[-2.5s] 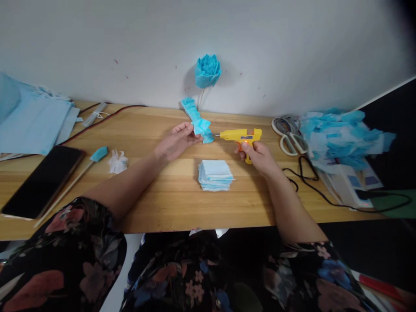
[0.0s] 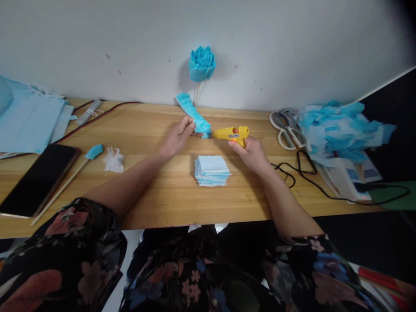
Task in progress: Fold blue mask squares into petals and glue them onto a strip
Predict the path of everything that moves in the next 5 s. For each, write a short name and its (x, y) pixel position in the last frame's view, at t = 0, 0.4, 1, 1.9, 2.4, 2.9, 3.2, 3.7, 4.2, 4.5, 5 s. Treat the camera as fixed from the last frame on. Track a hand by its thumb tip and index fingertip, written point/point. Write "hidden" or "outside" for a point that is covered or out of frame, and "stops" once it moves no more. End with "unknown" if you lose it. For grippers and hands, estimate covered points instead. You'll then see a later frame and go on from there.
yellow hot glue gun: (234, 134) (235, 134) (234, 134) (253, 133) stops
folded blue mask petal: (202, 127) (203, 128) (203, 130) (205, 131) (207, 128) (212, 141) stops
left hand: (200, 121)/(196, 128) (202, 124)/(196, 130) (199, 125)/(195, 131) (202, 129)/(196, 134) (201, 128)/(197, 133) (195, 133)/(201, 134) (195, 135)/(203, 137) (194, 138)/(205, 140) (196, 140)/(207, 138) stops
right hand: (228, 142)/(232, 145) (229, 141)/(232, 143) (228, 141)/(231, 141) (264, 125)/(263, 134) (213, 127)/(211, 130) (217, 137)/(214, 140) (216, 135)/(216, 134) (216, 135)/(216, 137) (217, 136)/(215, 138) (217, 136)/(215, 138) (221, 135)/(207, 134)

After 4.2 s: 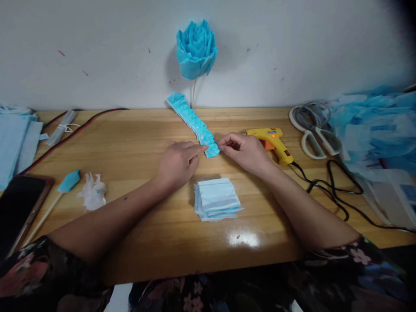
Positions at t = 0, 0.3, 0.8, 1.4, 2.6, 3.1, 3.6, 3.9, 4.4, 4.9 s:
folded blue mask petal: (212, 150) (212, 151) (212, 150) (212, 151) (210, 149) (209, 143) (215, 139) (209, 149) (203, 158) (209, 146)
left hand: (194, 155)/(208, 150) (195, 155)/(209, 151) (195, 155)/(206, 152) (194, 155)/(205, 150) (193, 150)/(204, 143) (190, 143)/(196, 141) (192, 143)/(196, 137) (190, 142)/(196, 136) (190, 142)/(196, 137) (197, 146)/(203, 140)
right hand: (221, 147)/(219, 150) (221, 147)/(218, 150) (226, 146)/(208, 146) (227, 144)/(209, 144) (224, 151)/(214, 147) (220, 145)/(218, 146) (222, 140)/(226, 142) (219, 149)/(217, 151) (210, 165)/(207, 163) (217, 149)/(219, 151)

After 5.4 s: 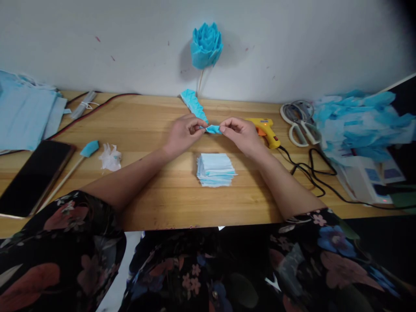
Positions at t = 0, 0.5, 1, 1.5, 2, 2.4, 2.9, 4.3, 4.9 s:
right hand: (217, 129)/(220, 132) (208, 134)/(208, 111) (209, 133)/(204, 113) (208, 134)/(205, 118) (206, 135)/(206, 111) (210, 134)/(210, 111) (211, 134)/(208, 115) (209, 136)/(204, 116) (214, 134)/(217, 103)

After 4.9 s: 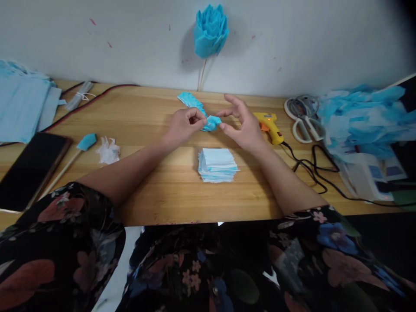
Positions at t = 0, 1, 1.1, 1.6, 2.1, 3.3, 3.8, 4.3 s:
right hand: (216, 128)/(220, 96) (211, 129)/(210, 107) (209, 129)/(207, 107) (209, 129)/(206, 108) (210, 134)/(208, 107) (211, 131)/(214, 96) (208, 128)/(207, 107) (217, 131)/(214, 104)

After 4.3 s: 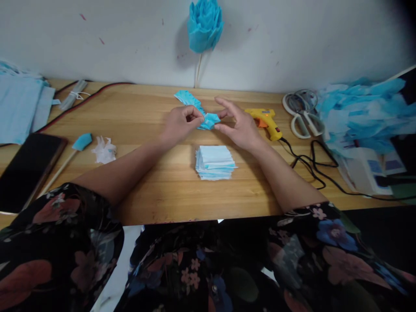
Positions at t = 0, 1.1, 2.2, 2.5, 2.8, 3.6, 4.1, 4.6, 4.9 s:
right hand: (215, 128)/(211, 101) (208, 126)/(207, 106) (205, 131)/(202, 107) (207, 127)/(206, 102) (206, 128)/(204, 102) (206, 131)/(206, 101) (210, 127)/(210, 103) (214, 127)/(215, 103) (209, 128)/(208, 106)

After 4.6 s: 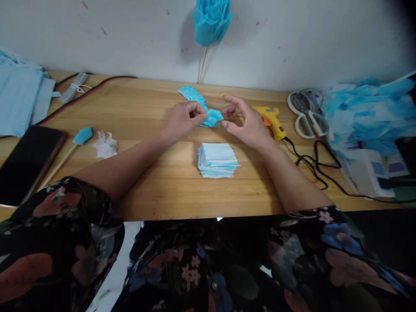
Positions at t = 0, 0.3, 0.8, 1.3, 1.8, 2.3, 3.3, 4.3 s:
strip of blue petals: (198, 99) (198, 99) (198, 99) (198, 100) (198, 99) (200, 100) (201, 101) (204, 112)
folded blue mask petal: (214, 115) (215, 116) (215, 115) (215, 116) (216, 117) (216, 117) (217, 116) (212, 135)
left hand: (205, 116)/(203, 119) (205, 116)/(202, 119) (205, 116)/(202, 119) (205, 118)/(203, 120) (206, 117)/(204, 120) (205, 117)/(203, 120) (205, 114)/(205, 118) (176, 91)/(175, 93)
right hand: (217, 124)/(219, 99) (212, 125)/(211, 103) (214, 124)/(213, 104) (220, 114)/(216, 101) (210, 124)/(208, 102) (212, 126)/(209, 102) (218, 124)/(214, 104) (220, 126)/(207, 123)

